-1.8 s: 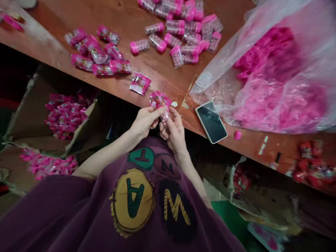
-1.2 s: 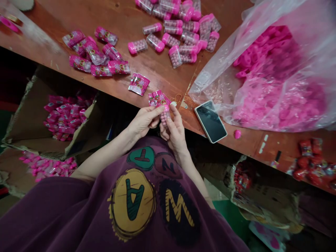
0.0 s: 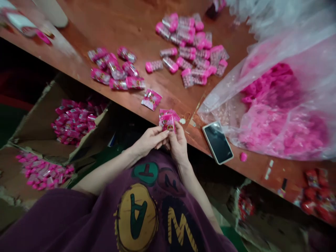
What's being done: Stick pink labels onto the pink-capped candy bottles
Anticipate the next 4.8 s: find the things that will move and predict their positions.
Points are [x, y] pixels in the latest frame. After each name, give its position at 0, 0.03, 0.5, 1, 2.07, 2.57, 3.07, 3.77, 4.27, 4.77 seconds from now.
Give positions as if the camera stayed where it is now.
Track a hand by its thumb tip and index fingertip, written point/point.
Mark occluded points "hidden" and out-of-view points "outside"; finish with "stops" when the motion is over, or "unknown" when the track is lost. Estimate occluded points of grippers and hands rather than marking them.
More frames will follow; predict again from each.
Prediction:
pink-capped candy bottle: [154, 67] [154, 67] [154, 67] [198, 94] [183, 140] [189, 132] [187, 133] [184, 134] [177, 141] [174, 139]
pink printed label sleeve: hidden hidden hidden [167, 117] [167, 123] [175, 124] [172, 129] [170, 132] [168, 128] [169, 126]
left hand: [173, 130]/[168, 137] [171, 128]/[167, 136] [113, 111]/[123, 114] [163, 130]/[168, 124] [167, 125]/[164, 133] [173, 127]/[169, 132] [176, 130]/[164, 139] [173, 123]/[165, 133] [171, 117]/[162, 131] [179, 127]/[167, 139]
right hand: [168, 130]/[169, 120] [166, 129]/[167, 119] [157, 69]/[150, 60] [197, 92]/[191, 84] [178, 135]/[179, 129] [184, 127]/[184, 122] unknown

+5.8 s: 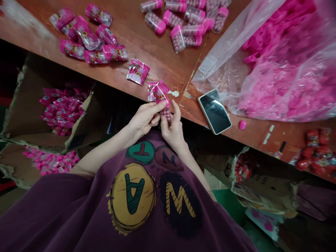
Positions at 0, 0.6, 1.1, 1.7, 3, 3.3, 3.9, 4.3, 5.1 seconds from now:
pink-capped candy bottle: [166, 110] [166, 112] [165, 106] [136, 91] hidden hidden hidden hidden hidden
pink printed label sleeve: [161, 94] [162, 96] [164, 103] [135, 90] hidden hidden hidden hidden hidden
pink-capped candy bottle: [178, 39] [178, 39] [178, 39] [178, 39] [187, 86] [182, 108] [185, 100] stops
pink printed label sleeve: hidden hidden hidden [158, 88] [159, 92] [159, 90] [170, 90] [169, 94] [162, 97]
left hand: [171, 99]/[164, 109] [172, 101]/[164, 110] [174, 111]/[168, 117] [142, 98]/[145, 104] [156, 104]/[161, 103] [159, 101]/[161, 95] [167, 97]/[167, 98] [167, 97]/[162, 104] [165, 88]/[158, 96]
right hand: [161, 116]/[170, 100] [162, 118]/[171, 101] [167, 113]/[172, 98] [165, 113]/[169, 100] [179, 83]/[182, 82] [171, 105]/[177, 104] [171, 92]/[178, 94] [172, 96]/[180, 93] [175, 97]/[183, 91]

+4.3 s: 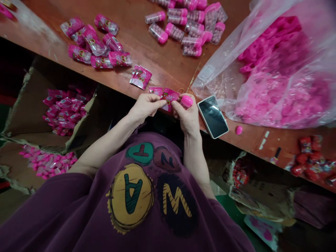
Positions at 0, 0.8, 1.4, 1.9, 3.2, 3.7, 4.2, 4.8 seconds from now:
pink-capped candy bottle: [186, 103] [185, 103] [173, 113] [172, 116] [172, 115] [171, 115] [170, 116] [169, 112]
pink printed label sleeve: [169, 99] [163, 101] [164, 100] [161, 99] [166, 100] [163, 99] [165, 99] [165, 97]
left hand: [167, 102]/[162, 108] [166, 93]/[159, 101] [166, 89]/[161, 101] [163, 89]/[157, 100] [166, 93]/[159, 104] [163, 93]/[159, 103] [172, 97]/[165, 109] [174, 101]/[166, 113]
right hand: [172, 100]/[180, 98] [175, 102]/[183, 96] [176, 108]/[175, 99] [175, 111]/[171, 102] [173, 111]/[176, 107] [171, 112]/[174, 107] [170, 115]/[174, 105] [172, 116]/[175, 106]

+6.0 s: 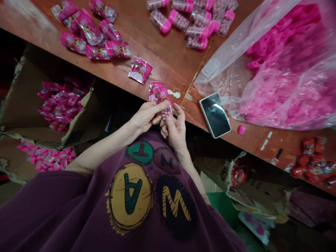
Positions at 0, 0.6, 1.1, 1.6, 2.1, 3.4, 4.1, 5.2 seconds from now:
pink-capped candy bottle: [166, 111] [166, 110] [78, 85] hidden hidden hidden hidden hidden
pink printed label sleeve: [162, 97] [164, 106] [78, 85] hidden hidden hidden hidden hidden
pink-capped candy bottle: [161, 22] [161, 22] [161, 22] [161, 22] [161, 22] [161, 22] [161, 22] [175, 46]
pink printed label sleeve: hidden [156, 91] [156, 91] [154, 92] [156, 95] [162, 85] [160, 72] [144, 65]
left hand: [173, 99]/[168, 111] [176, 108]/[167, 117] [77, 83]/[87, 94] [128, 92]/[131, 97] [152, 94]/[150, 105] [164, 81]/[158, 92] [162, 69]/[152, 87] [143, 63]/[138, 77]
right hand: [167, 115]/[172, 105] [168, 116]/[170, 104] [156, 109]/[154, 101] [157, 103]/[154, 101] [162, 104]/[158, 103] [168, 92]/[174, 80] [173, 38]/[169, 35] [166, 45]/[167, 24]

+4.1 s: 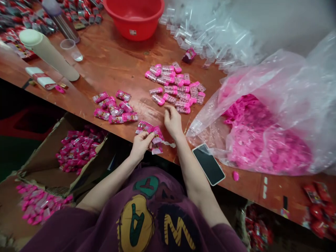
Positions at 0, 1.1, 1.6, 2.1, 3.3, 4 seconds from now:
pink-capped candy bottle: [158, 99] [167, 113] [176, 145] [176, 150] [169, 158] [168, 154]
pink printed label sleeve: [156, 134] [145, 130] [163, 143] [164, 150] [162, 147] [165, 149]
left hand: [158, 132]/[151, 142] [145, 129]/[141, 138] [167, 142]/[163, 149] [168, 146]/[163, 153] [173, 148]/[166, 158] [174, 155]/[167, 159]
right hand: [165, 110]/[162, 107] [161, 113]/[160, 102] [169, 147]/[173, 137] [169, 149]/[174, 142] [171, 154]/[171, 146] [171, 158]/[169, 146]

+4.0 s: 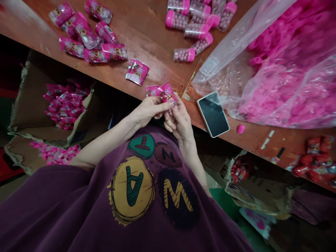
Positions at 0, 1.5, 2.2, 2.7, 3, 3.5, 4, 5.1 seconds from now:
pink-capped candy bottle: [184, 55] [184, 55] [184, 55] [184, 55] [184, 55] [184, 55] [186, 55] [186, 95]
pink printed label sleeve: [152, 91] [158, 96] [159, 95] [161, 98] [161, 95] [168, 90] [163, 88] [142, 86]
left hand: [179, 101]/[170, 108] [154, 94]/[156, 98] [155, 93]/[160, 92] [159, 99]/[161, 93] [165, 91]/[159, 103] [175, 93]/[162, 103] [163, 86]/[152, 96] [144, 89]/[143, 99]
right hand: [175, 105]/[172, 94] [161, 107]/[158, 107] [159, 109]/[157, 102] [168, 105]/[167, 105] [173, 105]/[165, 97] [171, 93]/[175, 82] [174, 52]/[174, 45] [183, 99]/[181, 98]

